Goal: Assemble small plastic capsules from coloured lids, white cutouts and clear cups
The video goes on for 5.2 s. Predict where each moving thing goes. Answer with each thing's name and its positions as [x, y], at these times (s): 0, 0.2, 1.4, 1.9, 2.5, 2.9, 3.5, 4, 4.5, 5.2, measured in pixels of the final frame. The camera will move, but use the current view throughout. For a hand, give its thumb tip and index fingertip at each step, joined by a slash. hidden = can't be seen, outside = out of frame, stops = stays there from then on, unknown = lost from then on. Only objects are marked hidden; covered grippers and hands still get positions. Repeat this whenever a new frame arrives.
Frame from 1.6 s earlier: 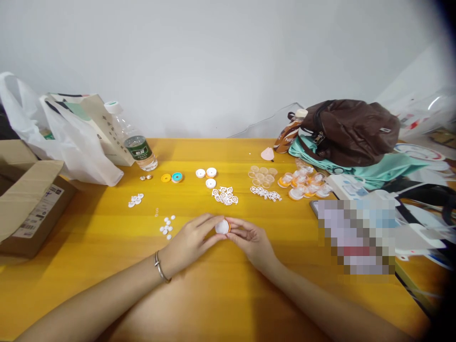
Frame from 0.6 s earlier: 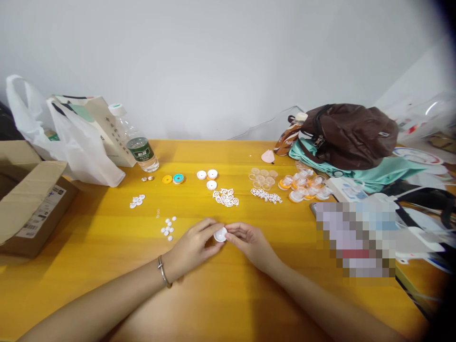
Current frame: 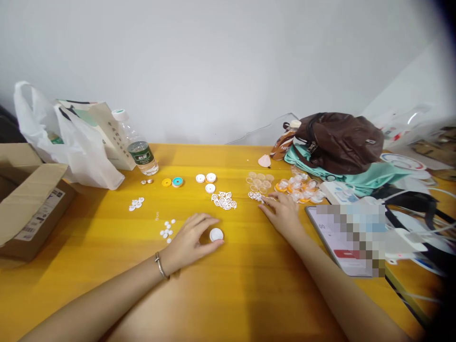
round white patterned cutout: [262, 201] [262, 202] [244, 225] [237, 222] [228, 222] [217, 228] [212, 239] [212, 244] [211, 246] [211, 249]
white patterned cutout: hidden hidden [217, 209] [220, 211] [207, 220] [200, 223] [211, 235] [211, 241] [209, 244] [210, 247]
left hand: [220, 242]/[223, 224] [217, 236]/[220, 222] [216, 210]/[217, 212] [221, 213]/[222, 213] [207, 217]/[205, 220] [199, 227]/[199, 219] [211, 242]/[217, 231] [209, 242]/[216, 238] [208, 249]/[217, 241] [209, 252]/[220, 246]
right hand: [262, 204]/[262, 199] [264, 206]/[262, 205] [252, 228]/[242, 227] [242, 224]/[241, 219] [231, 229]/[230, 225] [220, 236]/[220, 230] [215, 245]/[211, 238] [216, 248]/[210, 246] [216, 250]/[211, 250] [217, 248]/[214, 253]

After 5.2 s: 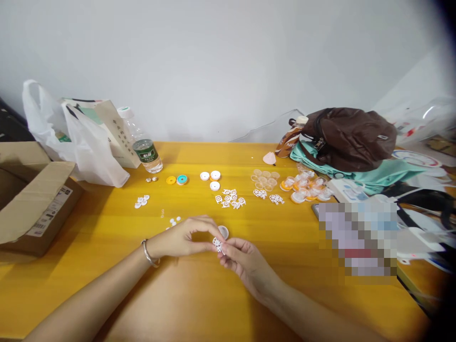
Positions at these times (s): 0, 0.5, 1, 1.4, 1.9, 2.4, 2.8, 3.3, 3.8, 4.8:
round white patterned cutout: [218, 246] [222, 240] [221, 241] [224, 234] [226, 231] [224, 231] [224, 233] [222, 236] [222, 239] [221, 227]
white patterned cutout: [217, 244] [222, 238] [220, 239] [224, 234] [226, 231] [225, 231] [224, 233] [222, 236] [222, 239] [221, 227]
white patterned cutout: [219, 199] [219, 199] [219, 199] [219, 199] [218, 207] [218, 224] [221, 232] [221, 235] [221, 238] [221, 228]
left hand: [217, 249]/[227, 243] [222, 236]/[222, 236] [217, 234]/[221, 232] [215, 197]/[221, 197] [217, 204]/[220, 205] [217, 225]/[224, 220] [219, 233]/[226, 227] [220, 240]/[230, 232] [221, 238]/[230, 237] [221, 230]/[224, 228]
right hand: [224, 246]/[221, 250] [225, 241]/[224, 248] [227, 243]/[225, 240] [227, 241]/[226, 230] [230, 238]/[227, 228] [229, 236]/[227, 228] [227, 240]/[225, 231] [226, 244]/[226, 238] [227, 241]/[225, 239] [225, 240]/[228, 219]

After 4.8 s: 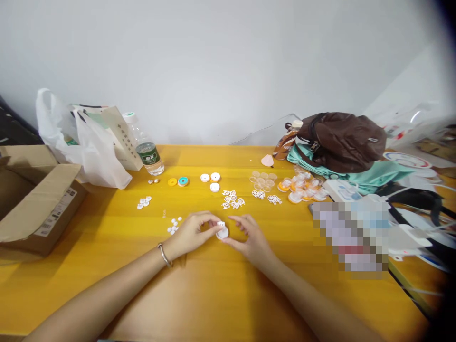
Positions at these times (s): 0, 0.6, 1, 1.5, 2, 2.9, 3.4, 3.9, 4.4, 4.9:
orange capsule base with white top: [222, 233] [224, 232] [224, 234] [226, 235] [230, 240] [227, 236] [227, 238] [224, 248] [226, 245] [225, 240]
round white patterned cutout: [221, 225] [222, 230] [222, 231] [224, 230] [226, 238] [226, 233] [225, 233] [223, 237] [224, 236] [223, 230]
clear plastic cup: hidden hidden hidden hidden [260, 175] [216, 220] [220, 227] [221, 232] [221, 231] [222, 226]
left hand: [221, 228]/[223, 227] [222, 231]/[226, 229] [222, 234]/[227, 232] [222, 231]/[229, 222] [254, 178]/[262, 172] [217, 231]/[219, 218] [219, 235]/[221, 223] [220, 234]/[220, 227] [219, 235]/[217, 229] [218, 230]/[223, 216]
right hand: [224, 238]/[227, 218] [223, 237]/[222, 227] [223, 238]/[221, 227] [225, 239]/[223, 229] [229, 246]/[227, 237] [223, 243]/[221, 231] [223, 245]/[219, 233] [225, 248]/[221, 247] [221, 248]/[218, 243] [222, 244]/[218, 239]

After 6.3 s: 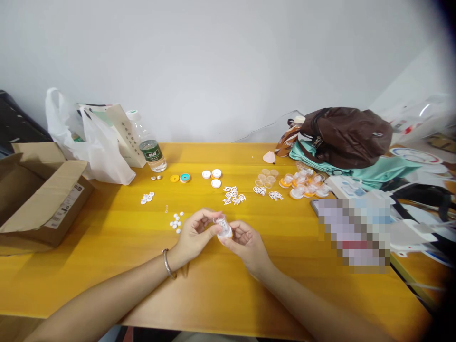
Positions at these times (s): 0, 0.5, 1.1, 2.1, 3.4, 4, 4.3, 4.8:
left hand: [220, 226]/[220, 217] [216, 225]/[219, 218] [212, 218]/[216, 219] [216, 228]/[209, 224] [216, 223]/[227, 218] [213, 219]/[216, 212] [216, 226]/[221, 208] [218, 227]/[223, 223]

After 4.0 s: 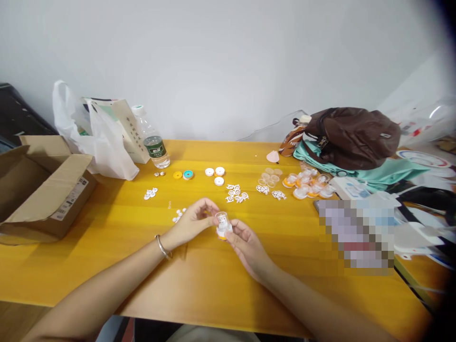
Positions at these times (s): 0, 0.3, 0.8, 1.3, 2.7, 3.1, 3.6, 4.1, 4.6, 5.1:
orange capsule base with white top: [224, 233] [225, 233] [224, 236] [228, 232] [226, 230] [227, 228] [306, 173] [303, 169] stops
round white patterned cutout: [224, 223] [224, 226] [223, 227] [225, 226] [226, 221] [228, 224] [309, 171] hidden hidden hidden
clear plastic cup: [222, 219] [222, 223] [222, 225] [224, 223] [227, 219] [230, 223] [311, 170] [304, 166] stops
left hand: [217, 215]/[220, 209] [220, 222]/[225, 205] [223, 223]/[227, 220] [227, 240]/[231, 229] [225, 233]/[229, 210] [226, 236]/[232, 212] [227, 251]/[240, 235] [234, 291]/[253, 262] [238, 286]/[253, 258] [230, 274]/[246, 255]
right hand: [226, 232]/[226, 227] [224, 235]/[224, 228] [226, 236]/[224, 230] [229, 237]/[239, 226] [232, 232]/[234, 230] [229, 231]/[225, 221] [297, 174]/[306, 165] [298, 170]/[299, 165] [299, 171]/[299, 168] [245, 234]/[238, 224]

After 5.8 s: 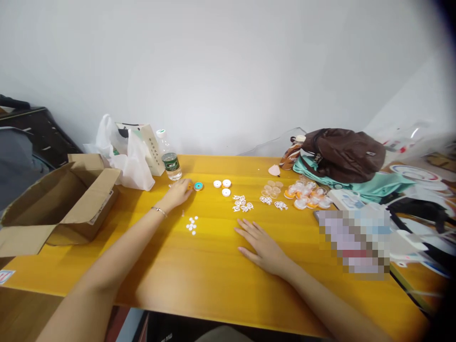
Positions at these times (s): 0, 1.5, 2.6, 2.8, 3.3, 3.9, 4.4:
yellow-orange round lid: [190, 187] [226, 237] [231, 241] [231, 241] [231, 242] [230, 236] [230, 236]
small white disc: hidden [164, 204] [232, 238] [232, 238] [232, 239] [231, 233] [230, 234]
left hand: [191, 190]/[192, 185] [164, 206]/[163, 206] [229, 249]/[230, 233] [229, 248]/[230, 234] [228, 245]/[230, 235] [228, 241]/[231, 233] [188, 215]/[190, 216]
right hand: [242, 249]/[234, 230] [227, 245]/[226, 230] [232, 249]/[229, 237] [232, 248]/[229, 237] [231, 249]/[228, 235] [233, 242]/[231, 234] [233, 244]/[231, 228]

